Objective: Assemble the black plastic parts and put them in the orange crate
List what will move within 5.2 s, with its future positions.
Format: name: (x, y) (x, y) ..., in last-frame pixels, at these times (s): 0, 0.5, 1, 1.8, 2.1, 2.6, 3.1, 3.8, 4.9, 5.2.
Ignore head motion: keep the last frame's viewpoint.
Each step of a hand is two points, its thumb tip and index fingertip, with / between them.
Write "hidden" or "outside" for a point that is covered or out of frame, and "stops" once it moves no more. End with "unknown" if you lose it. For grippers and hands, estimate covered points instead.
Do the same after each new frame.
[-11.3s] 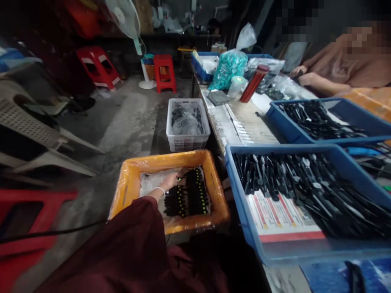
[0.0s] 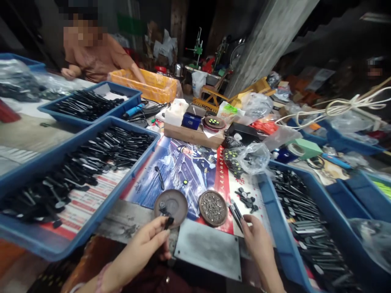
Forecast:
black plastic arm with round head: (168, 224) (168, 232) (171, 225) (143, 223) (140, 224) (143, 222) (142, 225) (151, 230) (159, 237) (161, 239)
black plastic stick: (236, 209) (238, 207) (211, 212) (148, 223) (146, 223) (148, 222) (149, 223) (156, 230) (164, 237) (165, 238)
small dark fastener: hidden hidden hidden hidden hidden hidden (164, 207) (169, 220) (167, 234) (167, 233)
left hand: (172, 228)/(174, 221) (171, 236)/(174, 235) (177, 229)/(177, 231) (153, 223)/(152, 231) (151, 224)/(150, 232) (152, 223)/(152, 230) (152, 225)/(151, 232) (161, 234)/(164, 236) (166, 246)/(164, 247) (166, 247)/(165, 250)

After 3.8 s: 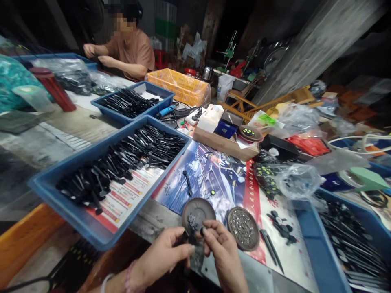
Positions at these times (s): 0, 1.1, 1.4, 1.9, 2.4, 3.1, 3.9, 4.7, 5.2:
black plastic arm with round head: (183, 238) (193, 248) (193, 249) (197, 250) (199, 254) (202, 259) (204, 264) (213, 268) (207, 269)
black plastic stick: (189, 239) (199, 250) (199, 251) (202, 252) (203, 255) hidden hidden hidden hidden
small dark fastener: (202, 231) (202, 247) (202, 246) (203, 247) (204, 248) hidden hidden hidden hidden
left hand: (195, 245)/(196, 246) (200, 260)/(198, 261) (200, 261)/(198, 263) (202, 261)/(202, 263) (200, 254)/(197, 255) (205, 269)/(201, 260) (211, 265)/(203, 269) (220, 271)/(209, 270) (210, 276)/(204, 270)
right hand: (204, 228)/(203, 225) (204, 242)/(203, 253) (204, 242)/(203, 254) (205, 243)/(204, 255) (205, 244)/(203, 253) (207, 255)/(202, 255) (205, 263)/(201, 259) (295, 239)/(295, 233) (290, 239)/(290, 239)

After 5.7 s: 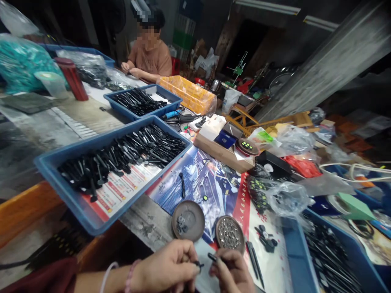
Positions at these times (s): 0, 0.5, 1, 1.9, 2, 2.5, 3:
black plastic arm with round head: (197, 265) (190, 253) (186, 259) (187, 265) (188, 265) (187, 264) (186, 262)
short round black plastic piece: (213, 257) (198, 259) (196, 262) (200, 265) (200, 265) (193, 265) (189, 263)
left hand: (198, 270)/(195, 265) (193, 256)/(187, 256) (191, 263)/(186, 262) (191, 270)/(186, 268) (191, 271)/(186, 269) (190, 269)/(186, 270) (187, 271)/(194, 250)
right hand: (218, 261)/(222, 259) (195, 266)/(192, 249) (203, 251)/(201, 251) (208, 249)/(210, 266) (208, 248)/(211, 267) (199, 246)/(204, 266) (195, 244)/(194, 258)

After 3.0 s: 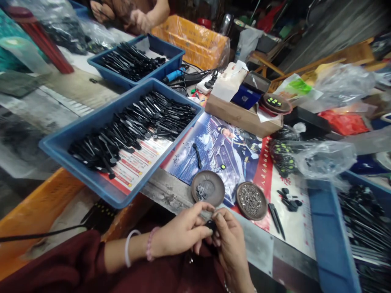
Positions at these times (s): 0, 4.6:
right hand: (216, 211)/(215, 221) (228, 218)/(228, 222)

